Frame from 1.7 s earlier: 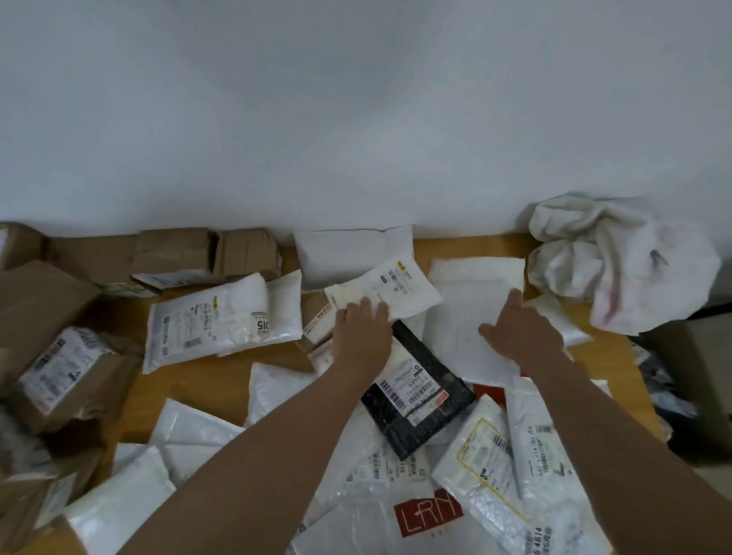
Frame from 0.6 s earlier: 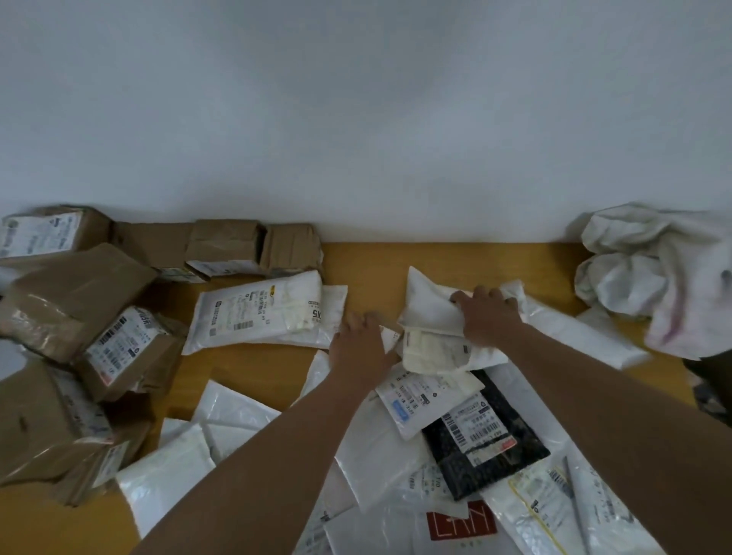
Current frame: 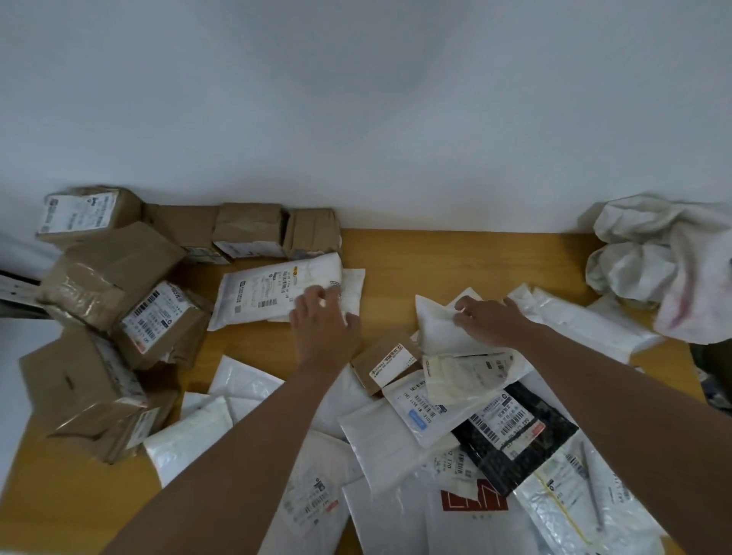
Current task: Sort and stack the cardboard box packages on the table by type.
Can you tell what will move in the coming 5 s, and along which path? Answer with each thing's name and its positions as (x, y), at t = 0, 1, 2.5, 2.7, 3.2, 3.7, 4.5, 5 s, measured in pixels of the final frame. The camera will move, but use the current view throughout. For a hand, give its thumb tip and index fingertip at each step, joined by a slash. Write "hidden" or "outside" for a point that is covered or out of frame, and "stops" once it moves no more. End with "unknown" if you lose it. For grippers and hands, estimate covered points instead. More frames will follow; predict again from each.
cardboard box with label marked 1: (80, 381) (80, 381) (80, 381) (80, 381) (80, 381) (71, 373) (155, 340) (327, 300)
plain white bubble mailer: (452, 326) (483, 318) stops
long white mailer with printed label: (277, 291) (419, 267) (519, 268) stops
flat white mailer: (349, 292) (476, 283) (518, 304) stops
left hand: (348, 315)/(336, 290) (451, 282)/(445, 260) (276, 319)/(284, 313) (266, 314)/(275, 306) (89, 311)/(106, 306) (14, 389)/(47, 385) (89, 365)/(112, 347) (288, 314)/(288, 293)
right hand: (457, 312)/(457, 310) (496, 260)/(486, 258) (311, 256)/(323, 219) (309, 284)/(320, 248) (181, 323)/(207, 285) outside/(65, 354) (132, 401)/(192, 348) (323, 336)/(359, 303)

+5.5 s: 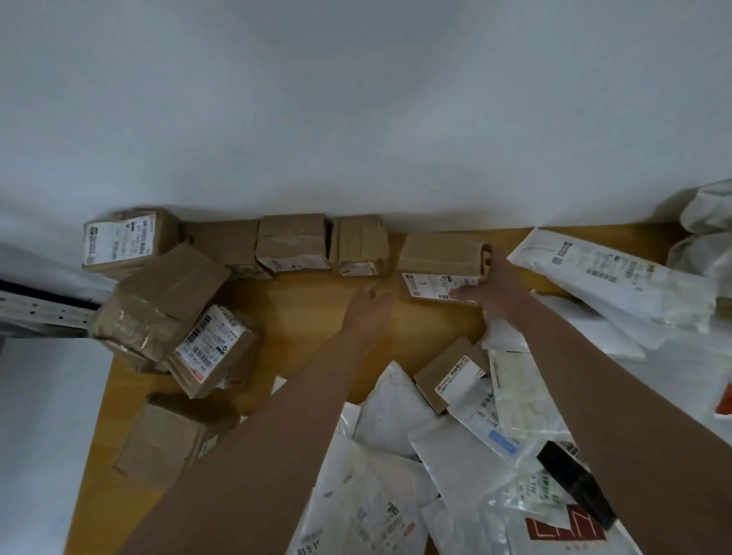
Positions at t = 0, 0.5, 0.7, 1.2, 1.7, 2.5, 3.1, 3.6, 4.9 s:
cardboard box with label marked 1: (443, 266) (429, 239) stops
large taped cardboard box: (160, 300) (160, 300) (160, 300) (160, 300) (158, 302) (188, 268) (213, 231) (193, 223) (155, 242)
left hand: (392, 293)/(380, 282) (367, 276)/(348, 252) (370, 278)/(355, 255) (298, 304)/(306, 306) (81, 334)/(53, 324) (134, 293)/(141, 292) (218, 289)/(221, 279) (174, 278)/(155, 250) (164, 345)/(182, 352)
right hand: (445, 301)/(477, 251) (436, 263)/(456, 243) (431, 257)/(449, 245) (413, 288)/(458, 268) (213, 317)/(227, 314) (176, 271)/(210, 264) (223, 274)/(270, 205) (228, 262)/(242, 184) (230, 332)/(244, 328)

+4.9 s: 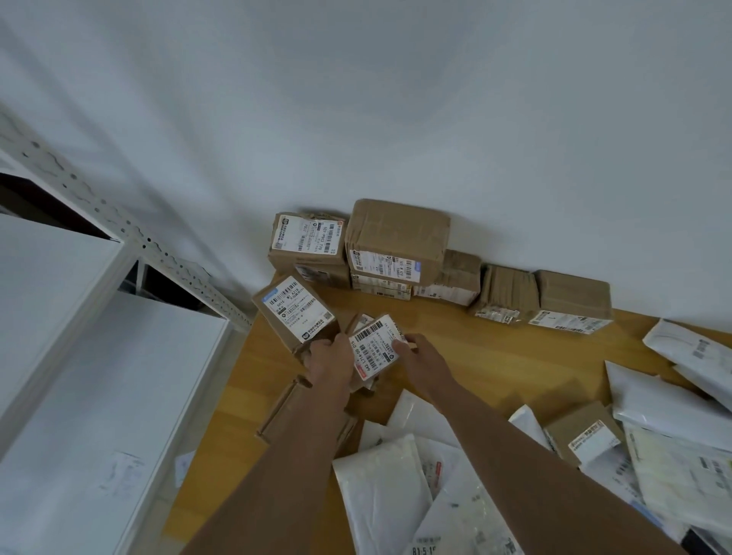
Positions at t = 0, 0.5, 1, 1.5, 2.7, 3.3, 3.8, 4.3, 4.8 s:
cardboard box with red-marked label: (373, 349) (432, 333) (507, 310) (417, 221) (392, 214) stops
cardboard box with white label: (361, 325) (361, 325) (361, 325) (361, 325) (374, 352) (464, 342) (519, 269) (482, 263) (478, 267)
worn cardboard box with white label: (286, 412) (286, 412) (286, 412) (286, 412) (286, 412) (286, 412) (286, 412) (286, 412) (312, 424)
left hand: (340, 336)/(337, 346) (399, 325)/(390, 316) (471, 307)/(463, 303) (377, 218)/(377, 223) (352, 344)/(350, 341) (449, 337)/(449, 318) (428, 307)/(433, 311) (371, 328)/(378, 335) (281, 382)/(272, 389)
right hand: (396, 340)/(399, 339) (459, 337)/(450, 336) (542, 332)/(527, 329) (446, 241)/(440, 252) (379, 367)/(378, 359) (493, 341)/(493, 344) (533, 288)/(531, 293) (499, 273)/(491, 283) (359, 410)/(355, 427)

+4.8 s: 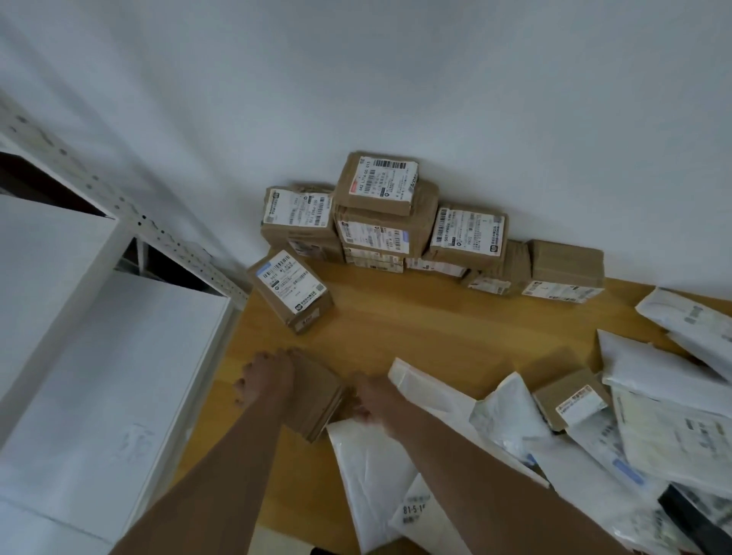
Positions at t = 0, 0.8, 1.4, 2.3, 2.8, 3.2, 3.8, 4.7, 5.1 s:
worn cardboard box with white label: (307, 394) (539, 340) (634, 249) (587, 227) (581, 232) (583, 243) (553, 250) (542, 252) (542, 252)
left hand: (274, 352)/(267, 360) (455, 318)/(471, 327) (569, 283)/(537, 258) (518, 275)/(506, 259) (530, 240)/(504, 214) (546, 275)/(525, 254) (511, 283)/(495, 265) (288, 306)/(262, 300) (298, 305)/(255, 305)
right hand: (348, 377)/(345, 394) (541, 320)/(513, 331) (627, 266)/(607, 272) (585, 244)/(595, 244) (594, 247)/(599, 244) (578, 286)/(599, 274) (548, 290)/(569, 279) (306, 299)/(338, 278) (337, 311)/(354, 298)

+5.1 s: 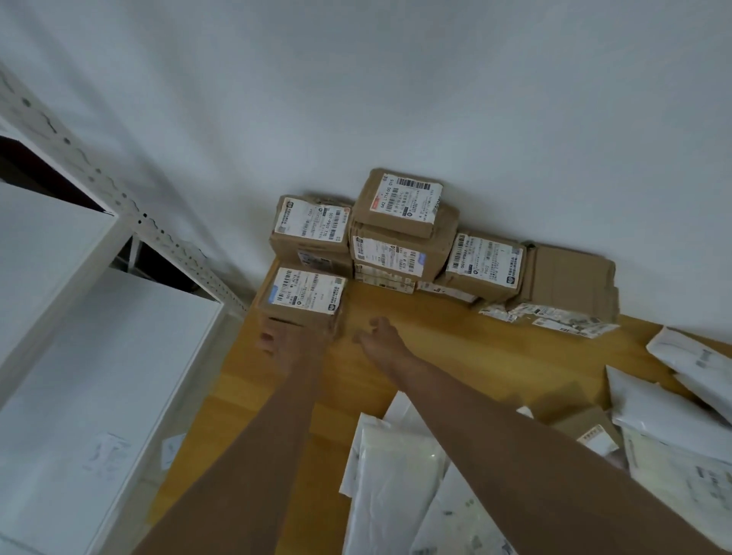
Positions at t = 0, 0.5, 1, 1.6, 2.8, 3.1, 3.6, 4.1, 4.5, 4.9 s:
cardboard box with blue-marked label: (304, 298) (372, 319) (456, 345) (497, 357) (495, 353) (494, 352) (488, 350) (509, 363) (609, 411) (693, 318)
small flat cardboard box with narrow label: (588, 434) (588, 434) (588, 452) (669, 389) (695, 340) (642, 315) (635, 315) stops
left hand: (311, 321)/(265, 317) (379, 328)/(329, 304) (465, 356)/(409, 333) (506, 367)/(445, 335) (506, 364)/(448, 335) (505, 364)/(447, 337) (501, 363)/(443, 340) (514, 369)/(459, 352) (579, 357)/(555, 410) (639, 250)/(629, 292)
right hand: (352, 331)/(368, 317) (459, 364)/(464, 351) (562, 415)/(617, 425) (652, 366)/(625, 365) (678, 346)/(691, 335) (638, 332)/(633, 333) (673, 328)/(648, 327) (559, 369)/(539, 380) (673, 375)/(639, 396) outside

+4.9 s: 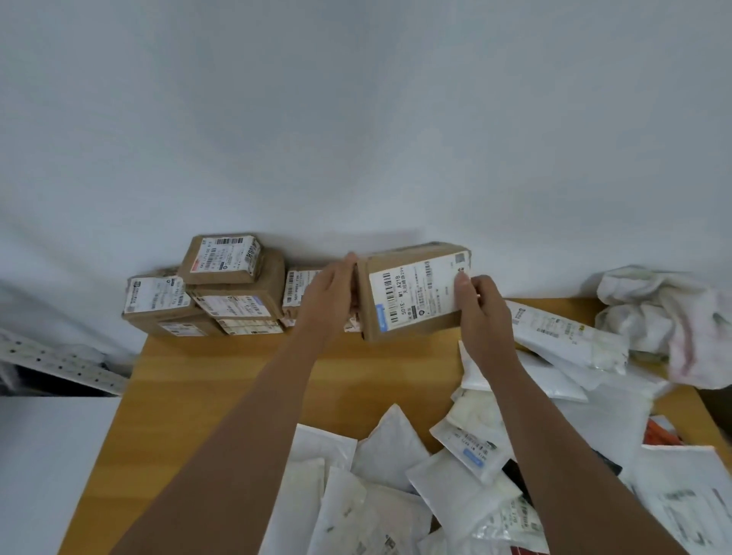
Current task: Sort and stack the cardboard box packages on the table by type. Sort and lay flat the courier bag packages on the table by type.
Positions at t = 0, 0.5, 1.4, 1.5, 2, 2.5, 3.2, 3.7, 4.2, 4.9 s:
cardboard box with blue-marked label: (415, 291) (397, 257) (381, 257) stops
black courier bag: (576, 469) (576, 469) (576, 469) (576, 469) (576, 469) (576, 469) (576, 469) (576, 469) (576, 469) (517, 450)
small plain white mailer: (460, 492) (460, 492) (460, 492) (460, 492) (460, 492) (460, 492) (460, 492) (460, 492) (460, 492) (409, 457)
off-white bubble mailer: (295, 506) (295, 506) (295, 506) (295, 506) (295, 506) (295, 506) (242, 477) (189, 457) (178, 446) (178, 446)
wide white mailer with faded label: (369, 515) (369, 515) (369, 515) (369, 515) (369, 515) (369, 515) (328, 499) (270, 455) (262, 452) (262, 452)
thin white rectangular mailer: (324, 446) (324, 446) (324, 446) (324, 446) (324, 446) (324, 446) (272, 414) (218, 384) (212, 375) (212, 375)
small puffy white mailer: (390, 447) (390, 447) (390, 447) (390, 447) (390, 447) (390, 447) (357, 404) (297, 370) (291, 366) (291, 366)
left hand: (351, 253)/(369, 284) (357, 262)/(370, 263) (360, 267)/(336, 254) (360, 270)/(330, 257) (346, 328)/(344, 335) (316, 394)/(325, 422) (264, 541)/(257, 491) (233, 488)/(219, 447) (447, 531)/(428, 461) (506, 553)/(471, 470)
right hand: (462, 277)/(454, 296) (439, 257)/(430, 248) (398, 269)/(426, 249) (394, 273)/(431, 252) (420, 346)/(414, 353) (387, 418)/(389, 421) (288, 529)/(323, 486) (268, 507)/(291, 460) (508, 533)/(540, 498) (536, 513)/(575, 480)

